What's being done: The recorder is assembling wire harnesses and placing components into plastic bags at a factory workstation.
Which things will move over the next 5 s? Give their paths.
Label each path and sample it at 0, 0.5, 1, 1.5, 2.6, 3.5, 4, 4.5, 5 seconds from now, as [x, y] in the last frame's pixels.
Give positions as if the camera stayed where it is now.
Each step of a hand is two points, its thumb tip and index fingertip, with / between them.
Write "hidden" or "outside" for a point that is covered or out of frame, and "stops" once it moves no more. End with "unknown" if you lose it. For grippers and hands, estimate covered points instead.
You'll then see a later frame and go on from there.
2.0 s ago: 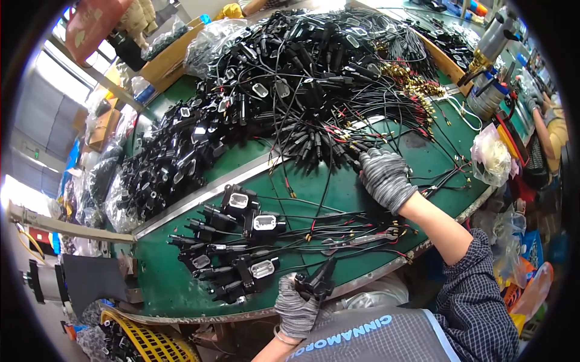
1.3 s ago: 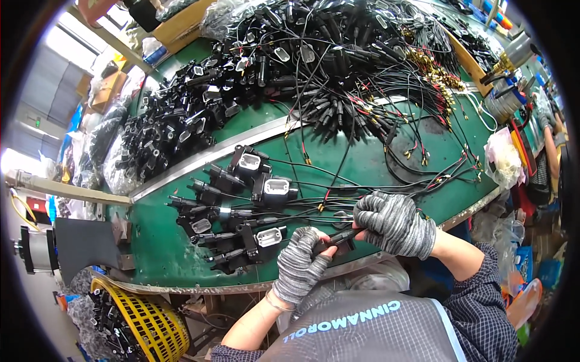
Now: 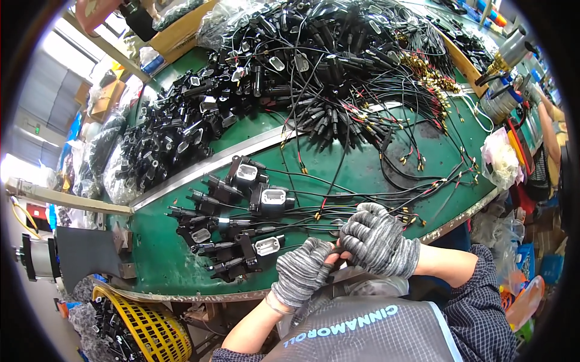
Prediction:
black plastic lamp housing: [330, 260] [335, 260] [309, 247] stops
black plastic lamp housing: hidden hidden hidden [252, 84] [339, 270] [339, 270] [340, 269] hidden hidden
black cable with brass terminals: [412, 201] [427, 218] [376, 228] [376, 228] hidden hidden hidden hidden hidden
black cable with brass terminals: hidden hidden [390, 137] [487, 104] [414, 206] [435, 211] [410, 201] stops
left hand: [337, 257]/[332, 244] [339, 262]/[334, 250] [289, 181]/[278, 173] [250, 78]/[258, 68] [329, 278]/[327, 261] [339, 268]/[333, 257] [339, 267]/[333, 257] [329, 268]/[328, 256] [325, 273]/[319, 255]
right hand: [349, 254]/[343, 239] [345, 260]/[349, 244] [389, 146]/[399, 143] [488, 117]/[471, 104] [365, 267]/[365, 256] [350, 269]/[347, 254] [349, 265]/[350, 252] [328, 263]/[332, 250] [321, 272]/[326, 256]

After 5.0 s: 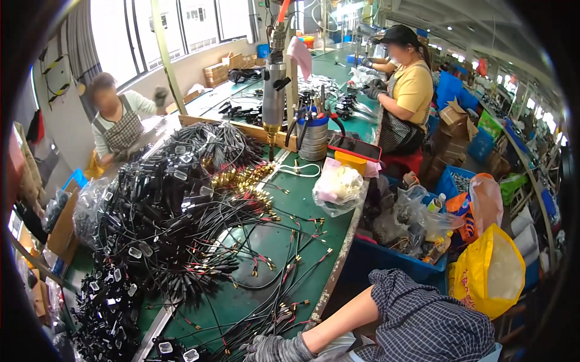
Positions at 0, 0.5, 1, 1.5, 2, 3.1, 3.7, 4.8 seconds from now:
black plastic lamp housing: hidden hidden hidden hidden hidden hidden [189, 315] [199, 328]
black cable with brass terminals: [285, 290] [284, 293] [282, 298] [280, 303] [274, 302] [272, 295] [235, 298] [237, 303]
left hand: outside outside outside outside outside outside [197, 317]/[187, 307] outside
right hand: outside outside outside outside outside outside [255, 289]/[255, 284] [240, 283]/[233, 272]

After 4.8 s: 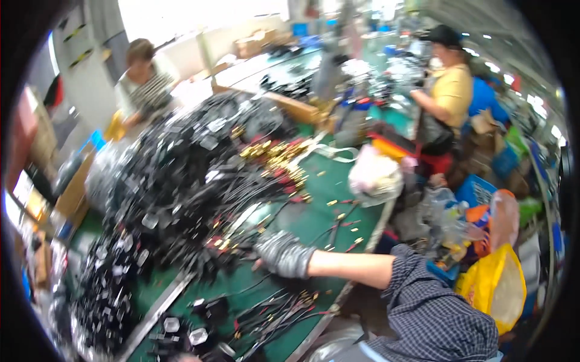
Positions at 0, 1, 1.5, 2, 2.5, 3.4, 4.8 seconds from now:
black plastic lamp housing: hidden hidden hidden [261, 350] [284, 347] [298, 337] [306, 336]
black cable with brass terminals: [258, 253] [326, 261] [310, 263] [310, 263] [325, 251] [316, 261] [315, 262]
left hand: outside/[200, 359] [277, 354]/[267, 345] [280, 350]/[269, 340] [268, 344]/[258, 339] [287, 340]/[278, 335] [288, 339]/[276, 335] [292, 339]/[284, 336]
right hand: [261, 261]/[255, 249] [295, 333]/[290, 324] [284, 344]/[274, 335] [274, 343]/[269, 331] [317, 311]/[308, 300] [292, 337]/[288, 329] [291, 341]/[282, 330]

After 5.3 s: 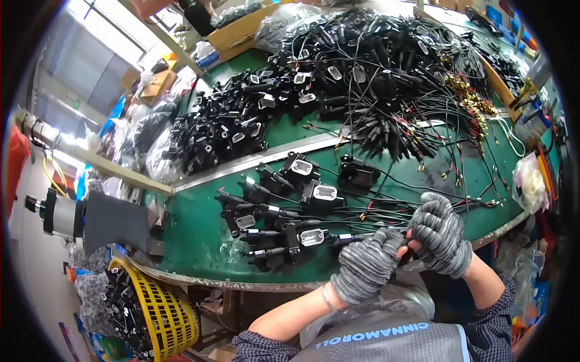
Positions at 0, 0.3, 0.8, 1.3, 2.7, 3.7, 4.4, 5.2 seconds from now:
black plastic lamp housing: [401, 252] [285, 180] [293, 196] stops
black plastic lamp housing: hidden hidden [295, 99] hidden [382, 250] [389, 255] [388, 253] [391, 258]
black cable with brass terminals: [444, 192] [367, 147] [364, 166] [364, 166] [364, 166] [364, 166] hidden hidden
black cable with brass terminals: hidden hidden hidden hidden [451, 202] [445, 216] [453, 211] [452, 208]
left hand: [400, 247]/[394, 233] [291, 174]/[285, 174] [298, 117]/[295, 106] [332, 240]/[335, 228] [382, 255]/[377, 245] [397, 256]/[398, 242] [393, 252]/[394, 237] [395, 259]/[395, 243]
right hand: [407, 242]/[413, 232] [435, 204]/[439, 189] [430, 220]/[432, 214] [380, 225]/[385, 216] [399, 243]/[401, 230] [397, 259]/[393, 244] [399, 250]/[401, 239] [397, 254]/[399, 242]

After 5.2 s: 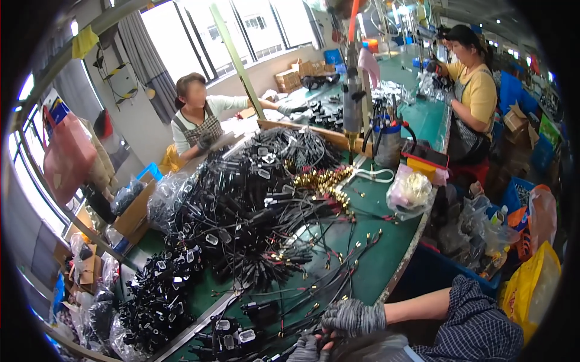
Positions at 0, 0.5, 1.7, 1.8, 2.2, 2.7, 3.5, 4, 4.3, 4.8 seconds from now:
black plastic lamp housing: [324, 342] [323, 335] [327, 341] [328, 339] [332, 339] [327, 340] [300, 324] [280, 321] [292, 327] [292, 319]
black cable with brass terminals: [349, 276] [338, 261] [351, 275] [351, 275] [350, 275] [348, 274] [318, 296] [316, 290] [337, 285] [335, 289]
clear plastic bag with peeled fruit: [410, 192] [410, 192] [410, 192] [410, 192] [410, 192] [410, 192] [410, 192] [415, 174] [412, 176] [413, 170]
left hand: [328, 340]/[319, 332] [316, 331]/[309, 324] [334, 331]/[326, 325] [336, 330]/[328, 324] [338, 330]/[328, 323] [333, 332]/[325, 323] [296, 318]/[288, 313] [272, 314]/[262, 315] [294, 327]/[278, 316] [344, 323]/[335, 309]
right hand: [328, 336]/[324, 327] [330, 312]/[327, 304] [338, 328]/[337, 319] [339, 328]/[337, 319] [341, 328]/[340, 320] [337, 327]/[335, 319] [372, 234]/[375, 218] [410, 149]/[410, 147] [415, 134]/[416, 134] [407, 112]/[406, 115]

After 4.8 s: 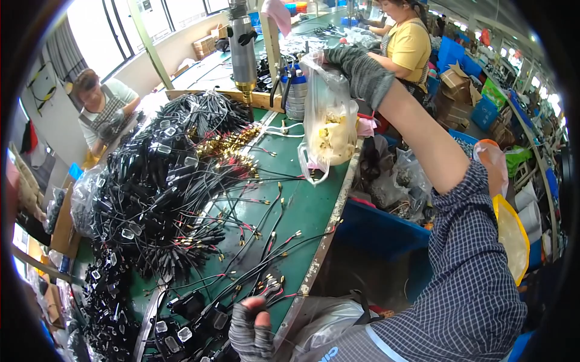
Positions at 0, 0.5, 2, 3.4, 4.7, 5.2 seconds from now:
clear plastic bag with peeled fruit: [329, 122] [253, 274] [316, 325] [267, 274] [308, 167] [308, 167]
left hand: [272, 311]/[260, 296] [218, 327]/[242, 299] outside [279, 285]/[273, 256] [241, 356]/[214, 349] [247, 353]/[219, 346]
right hand: [320, 56]/[318, 60] [252, 217]/[231, 194] [217, 299]/[198, 274] [282, 290]/[250, 270] [277, 290]/[273, 286] [286, 288]/[278, 282]

